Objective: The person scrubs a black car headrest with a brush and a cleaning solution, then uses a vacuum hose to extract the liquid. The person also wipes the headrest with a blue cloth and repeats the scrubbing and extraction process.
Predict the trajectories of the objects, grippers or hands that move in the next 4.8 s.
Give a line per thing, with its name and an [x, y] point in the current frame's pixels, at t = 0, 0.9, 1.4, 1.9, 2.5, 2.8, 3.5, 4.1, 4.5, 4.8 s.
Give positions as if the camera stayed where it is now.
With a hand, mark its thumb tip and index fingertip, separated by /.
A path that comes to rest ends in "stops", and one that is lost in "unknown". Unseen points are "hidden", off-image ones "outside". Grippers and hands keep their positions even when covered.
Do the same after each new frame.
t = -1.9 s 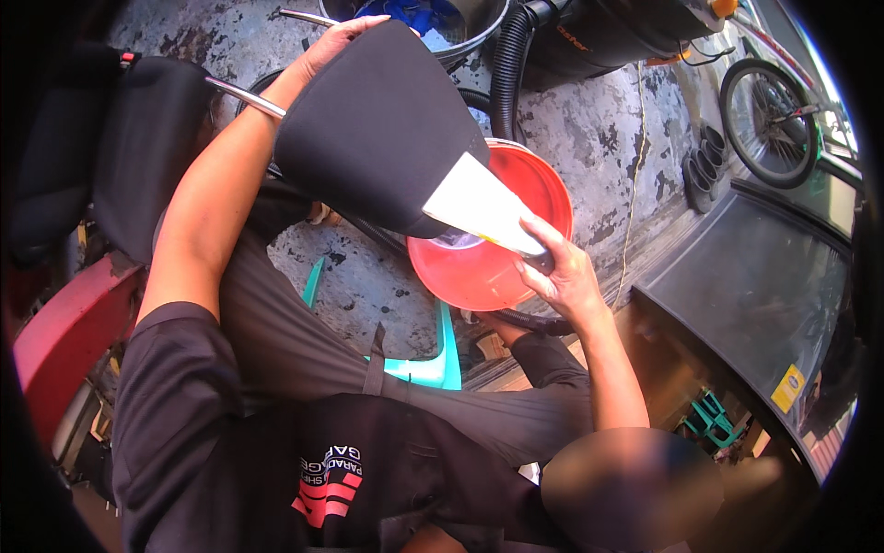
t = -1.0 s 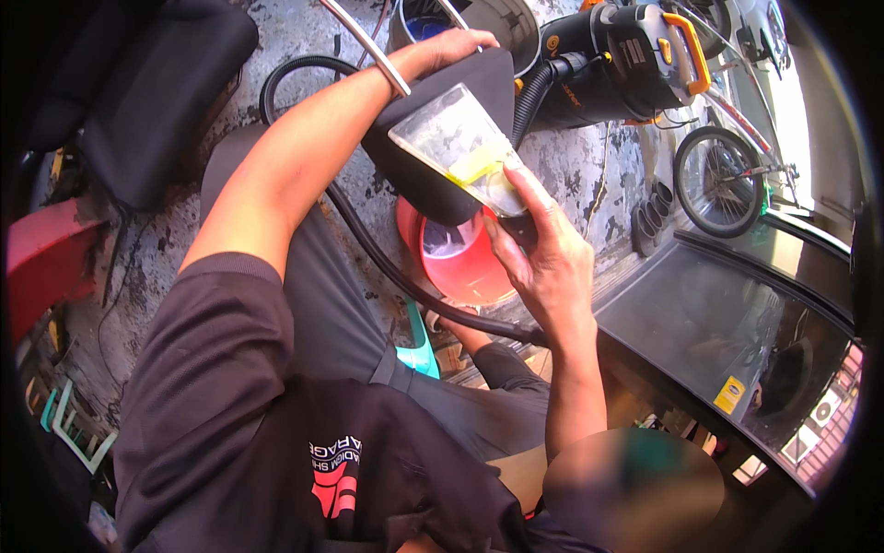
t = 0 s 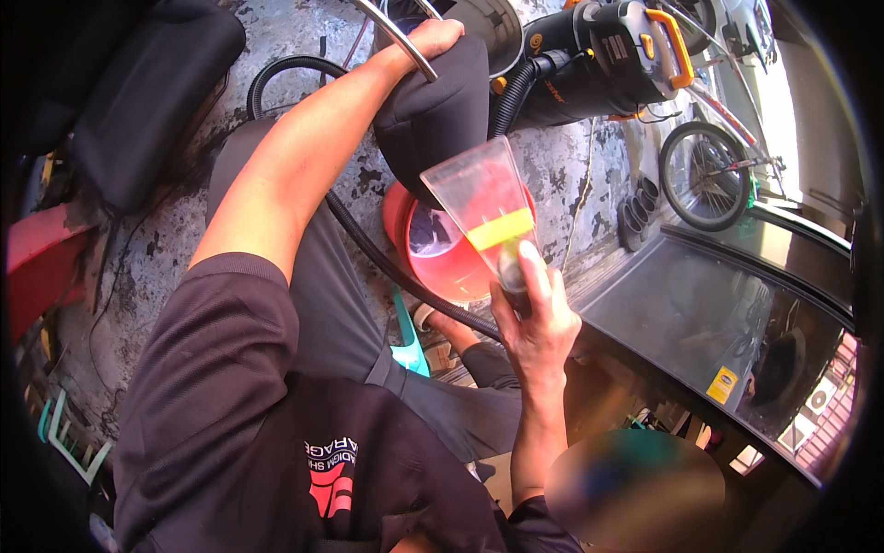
black car headrest: [432, 113] [434, 125] [454, 87] [459, 115] [462, 137] [464, 165] [488, 160] [491, 183] [477, 190] [472, 179]
vacuum hose with clear extractor nozzle: [489, 210] [479, 231] [450, 173] [472, 220] [579, 228] [544, 169] [621, 177] [594, 136] [559, 203] [557, 223]
left hand: [459, 30]/[455, 40] [456, 33]/[455, 46] [458, 33]/[456, 44] [456, 33]/[456, 44] [530, 58]/[508, 48] [543, 82]/[519, 67] [553, 68]/[512, 47] [577, 75]/[507, 57] [568, 94]/[500, 75] [553, 88]/[499, 70]
right hand: [497, 285]/[527, 243] [475, 281]/[502, 247] [461, 252]/[477, 208] [470, 270]/[488, 241] [567, 301]/[613, 254] [537, 221]/[573, 180] [616, 247]/[651, 202] [591, 203]/[623, 150] [558, 267]/[593, 214] [554, 290]/[589, 239]

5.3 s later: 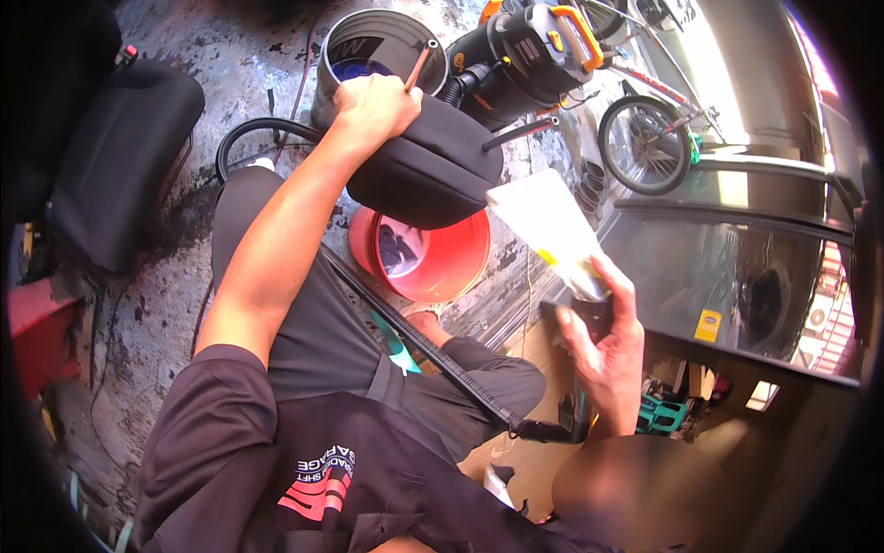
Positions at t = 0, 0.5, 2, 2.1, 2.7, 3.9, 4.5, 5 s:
black car headrest: [425, 162] [433, 176] [457, 168] [451, 165] [446, 186] [440, 173] [441, 181] [446, 167]
vacuum hose with clear extractor nozzle: [555, 235] [494, 185] [460, 210] [456, 210] [497, 155] [492, 209] [513, 163] [505, 222]
left hand: [414, 90]/[385, 102] [445, 118]/[427, 115] [473, 93]/[439, 129] [466, 87]/[434, 123] [499, 119]/[450, 136] [487, 105]/[444, 120] [481, 120]/[438, 130] [480, 82]/[438, 108]
right hand: [563, 309]/[590, 254] [505, 226]/[520, 182] [478, 253]/[490, 206] [477, 256]/[488, 209] [505, 179]/[519, 149] [503, 247]/[521, 211] [526, 191]/[539, 170] [524, 253]/[536, 226]

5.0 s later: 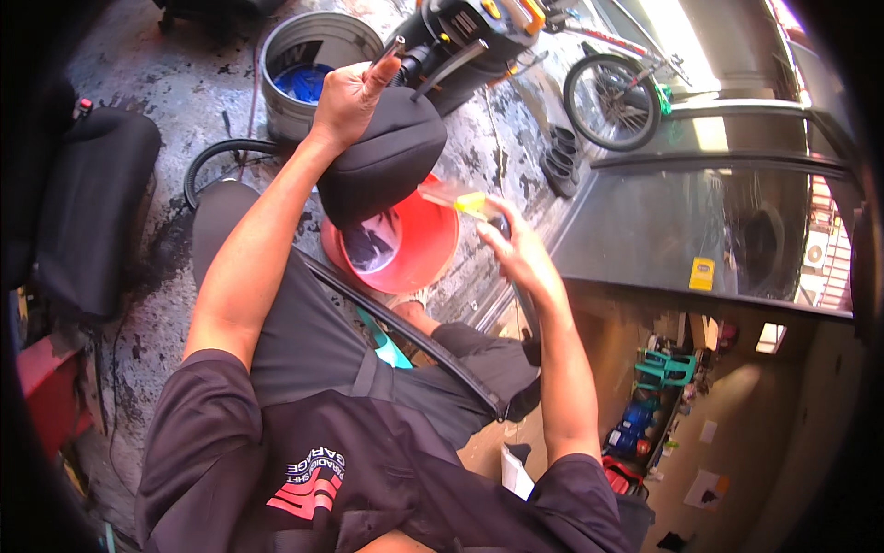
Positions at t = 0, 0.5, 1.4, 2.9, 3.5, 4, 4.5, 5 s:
black car headrest: [384, 156] [353, 174] [372, 162] [355, 162] [346, 166] [336, 160] [407, 180] [375, 129]
vacuum hose with clear extractor nozzle: [459, 200] [519, 154] [391, 122] [392, 102] [410, 171] [415, 227] [536, 223] [419, 173]
left hand: [402, 65]/[369, 99] [384, 4]/[365, 56] [331, 33]/[339, 50] [320, 30]/[318, 57] [319, 28]/[311, 58] [298, 40]/[297, 63] [500, 136]/[474, 142] [377, 11]/[352, 50]
right hand: [481, 228]/[492, 199] [536, 212]/[553, 162] [413, 159]/[420, 118] [418, 126]/[424, 94] [434, 210]/[442, 169] [440, 272]/[445, 230] [536, 271]/[557, 240] [433, 215]/[438, 176]

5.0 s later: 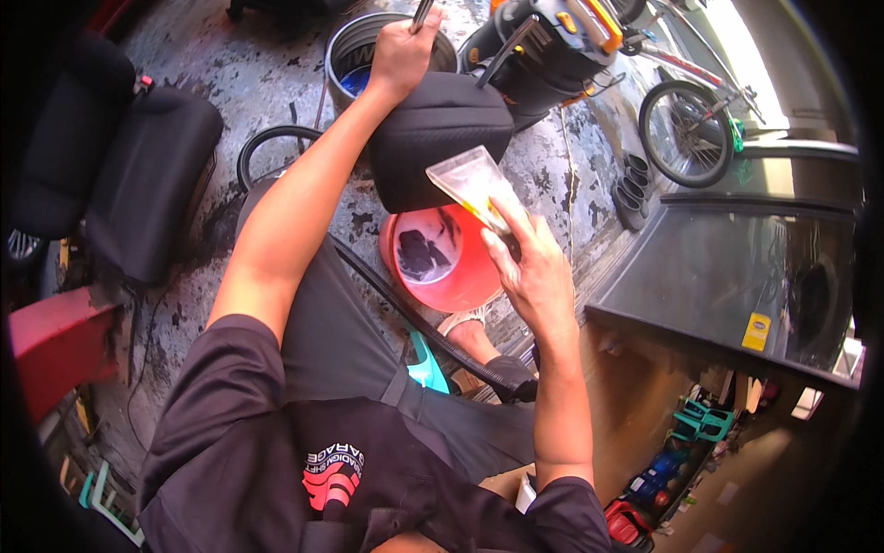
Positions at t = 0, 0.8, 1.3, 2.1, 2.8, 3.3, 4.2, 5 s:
black car headrest: [437, 138] [428, 137] [423, 142] [421, 145] [422, 150] [410, 149] [404, 156] [425, 144]
vacuum hose with clear extractor nozzle: [478, 191] [405, 160] [420, 215] [440, 109] [436, 159] [447, 221] [468, 133] [438, 250]
left hand: [439, 12]/[414, 52] [362, 25]/[367, 48] [342, 31]/[346, 42] [362, 37]/[360, 59] [351, 44]/[351, 62] [340, 46]/[340, 60] [348, 45]/[352, 67] [427, 72]/[398, 33]
right hand: [488, 239]/[499, 197] [419, 196]/[422, 163] [429, 257]/[429, 223] [454, 142]/[461, 108] [443, 195]/[451, 163] [454, 263]/[461, 234] [480, 163]/[488, 137] [440, 274]/[446, 249]

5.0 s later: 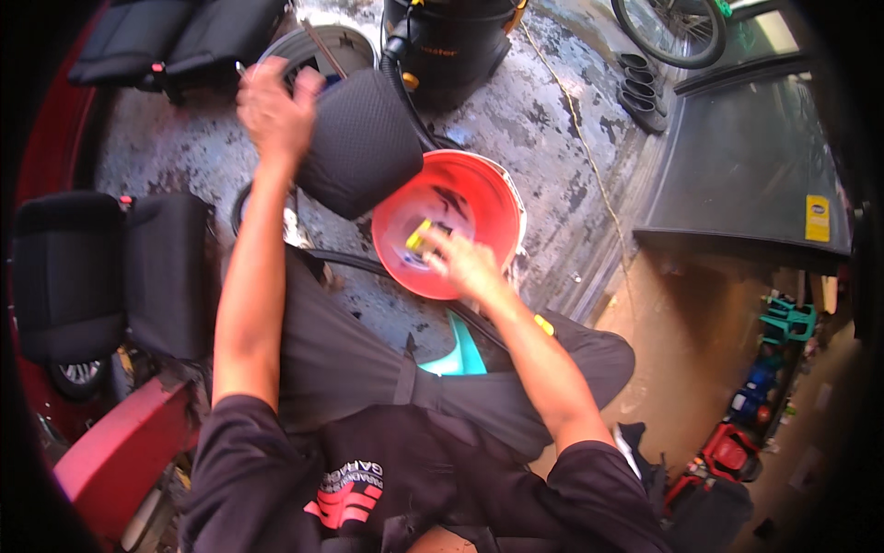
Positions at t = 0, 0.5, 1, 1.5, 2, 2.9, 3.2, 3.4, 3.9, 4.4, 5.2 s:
black car headrest: [356, 142] [343, 152] [346, 154] [342, 153] [347, 149] [347, 152] [343, 149] [345, 147] [365, 138] stops
vacuum hose with clear extractor nozzle: [420, 236] [447, 118] [388, 87] [424, 156] [447, 138] [423, 166] [436, 196] [438, 153] [352, 89] [379, 134] [381, 136]
left hand: [318, 78]/[273, 60] [317, 129]/[285, 113] [325, 134]/[289, 118] [318, 136]/[284, 120] [323, 131]/[293, 112] [340, 112]/[316, 98] [340, 109]/[315, 98] [340, 104]/[315, 96] [288, 90]/[293, 100] [263, 90]/[284, 106] [268, 77]/[290, 97]
right hand: [430, 260]/[428, 232] [465, 139]/[458, 112] [419, 92]/[405, 81] [452, 164]/[437, 152] [479, 166]/[472, 138] [443, 196]/[443, 163] [457, 223]/[457, 190] [457, 191]/[460, 155] [367, 101]/[373, 72] [397, 159]/[399, 123] [405, 163]/[410, 122]

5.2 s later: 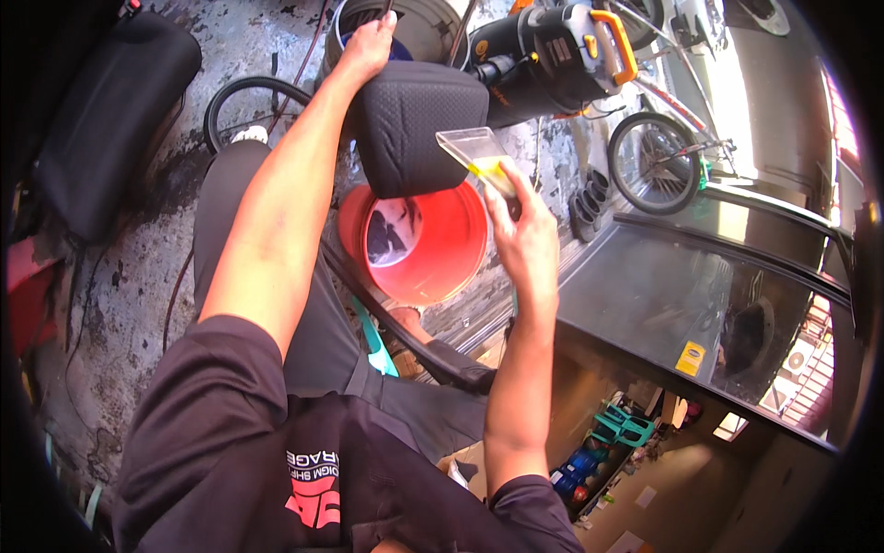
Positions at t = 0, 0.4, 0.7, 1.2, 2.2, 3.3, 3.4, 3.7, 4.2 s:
black car headrest: [418, 127] [433, 140] [432, 147] [435, 153] [456, 160] [464, 161] [462, 161] [477, 162] [466, 156]
vacuum hose with clear extractor nozzle: [481, 158] [475, 87] [488, 122] [493, 139] [495, 187] [470, 209] [470, 210] [471, 210] [457, 203]
left hand: [395, 12]/[386, 42] [446, 30]/[430, 51] [450, 39]/[430, 56] [462, 46]/[433, 63] [468, 127]/[447, 117] [473, 148]/[450, 135] [471, 146]/[449, 134] [469, 135]/[444, 124] [451, 106]/[425, 106]
right hand: [487, 193]/[507, 166] [489, 97]/[503, 83] [503, 146]/[512, 131] [500, 167]/[515, 147] [489, 223]/[515, 191] [465, 257]/[487, 225] [464, 257]/[485, 225] [457, 256]/[479, 223] [441, 253]/[467, 213]

